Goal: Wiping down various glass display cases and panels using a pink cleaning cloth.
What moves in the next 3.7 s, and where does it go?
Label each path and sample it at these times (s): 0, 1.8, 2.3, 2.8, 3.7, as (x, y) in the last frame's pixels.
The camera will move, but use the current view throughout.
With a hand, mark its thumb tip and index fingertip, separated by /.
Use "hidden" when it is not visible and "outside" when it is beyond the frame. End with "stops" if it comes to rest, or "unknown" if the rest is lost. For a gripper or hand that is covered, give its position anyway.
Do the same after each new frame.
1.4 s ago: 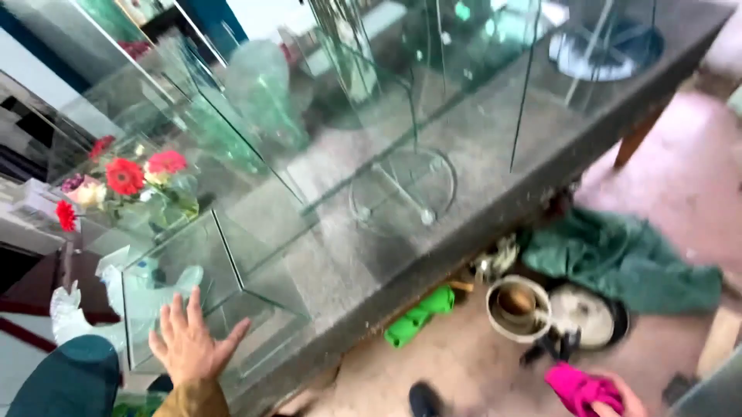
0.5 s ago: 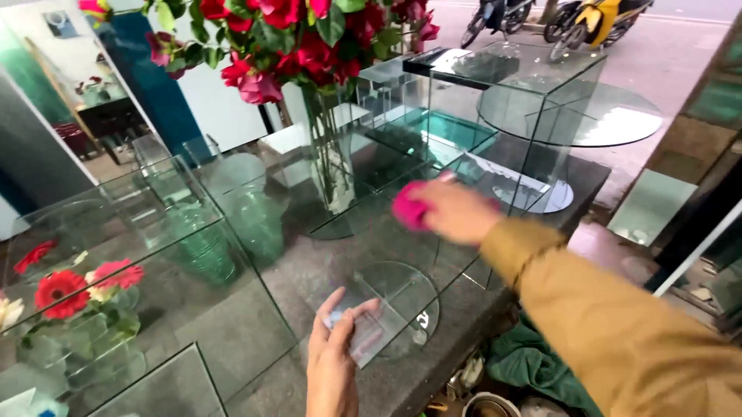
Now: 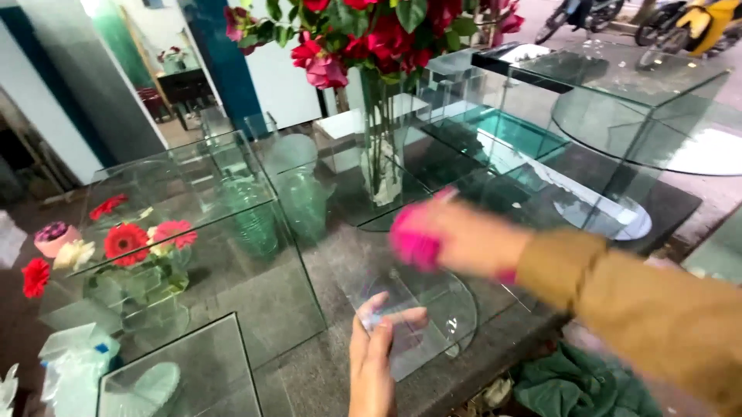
pink cleaning cloth: (424, 237) (392, 231) (354, 154) (418, 259) (420, 325)
right hand: (415, 248)/(393, 260) (405, 244)/(361, 218) (347, 159)/(335, 149) (419, 267)/(393, 237) (395, 359)/(399, 310)

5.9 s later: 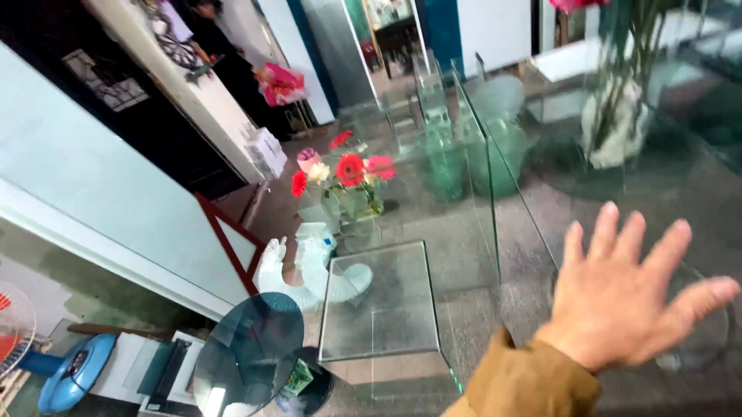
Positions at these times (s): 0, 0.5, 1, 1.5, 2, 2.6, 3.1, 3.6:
pink cleaning cloth: hidden outside outside (674, 252) (650, 204) (623, 216) (546, 381) (552, 275)
left hand: (711, 286)/(671, 227) (607, 251)/(577, 191) (600, 254)/(577, 193) (605, 235)/(583, 187) (606, 245)/(582, 194) (581, 272)/(570, 207) (509, 264)/(506, 205) (603, 252)/(583, 196)

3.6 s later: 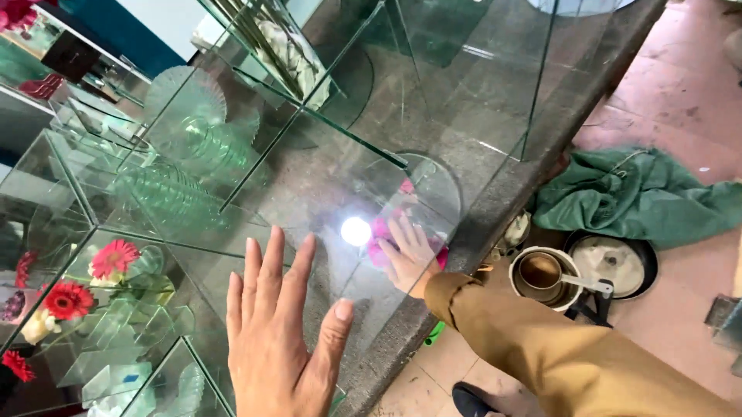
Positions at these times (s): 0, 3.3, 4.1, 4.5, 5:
pink cleaning cloth: (400, 241) (483, 335) (366, 219) (360, 213) (360, 210)
right hand: (391, 264)/(381, 238) (495, 325)/(485, 322) (365, 256)/(369, 217) (344, 233)/(335, 183) (351, 231)/(337, 178)

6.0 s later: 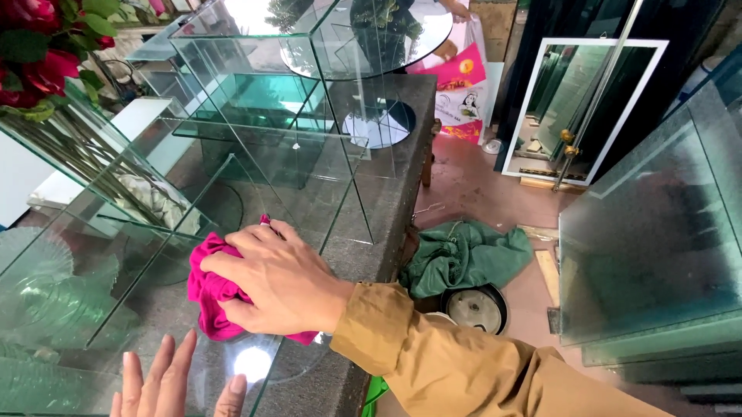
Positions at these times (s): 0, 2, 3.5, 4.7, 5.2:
pink cleaning cloth: (230, 287) (273, 250) (260, 197) (230, 223) (235, 277)
left hand: (240, 375)/(189, 334) (245, 373)/(190, 336) (226, 371)/(163, 349) (190, 388)/(108, 374) outside
right hand: (227, 302)/(208, 268) (260, 245)/(261, 239) (244, 209)/(241, 196) (212, 250)/(203, 255) (252, 290)/(229, 278)

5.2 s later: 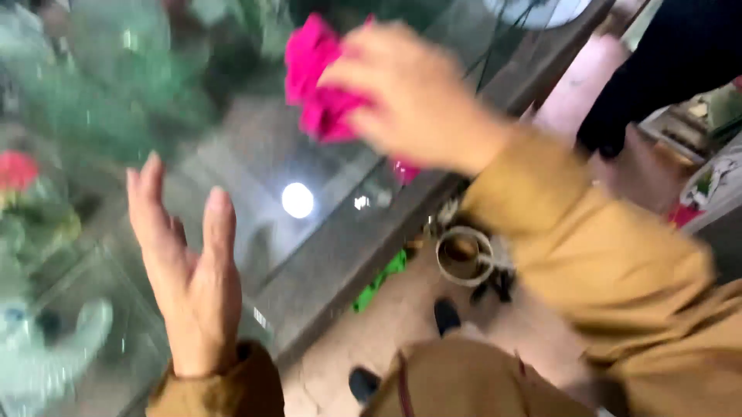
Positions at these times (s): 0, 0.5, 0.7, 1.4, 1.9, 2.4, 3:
pink cleaning cloth: (330, 87) (385, 195) (383, 308) outside outside outside hidden
left hand: (219, 202)/(156, 164) outside outside outside outside outside outside
right hand: (343, 112)/(324, 85) (373, 178)/(386, 187) (404, 315)/(379, 302) outside (695, 339)/(678, 339) outside outside

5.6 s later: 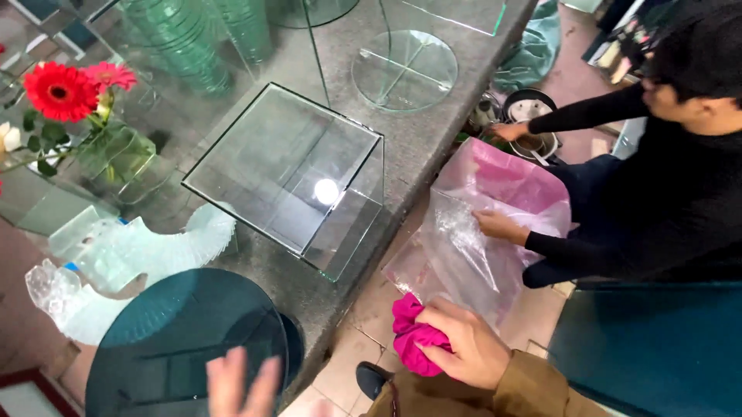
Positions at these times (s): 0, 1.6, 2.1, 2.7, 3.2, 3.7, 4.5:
pink cleaning cloth: (417, 336) (309, 161) (313, 162) (321, 163) (321, 161) (327, 157) (336, 123)
right hand: (419, 338)/(417, 330) (306, 174)/(306, 148) (293, 189)/(305, 153) (307, 186)/(313, 157) (309, 188)/(315, 157) (314, 184)/(325, 154) (327, 147)/(333, 122)

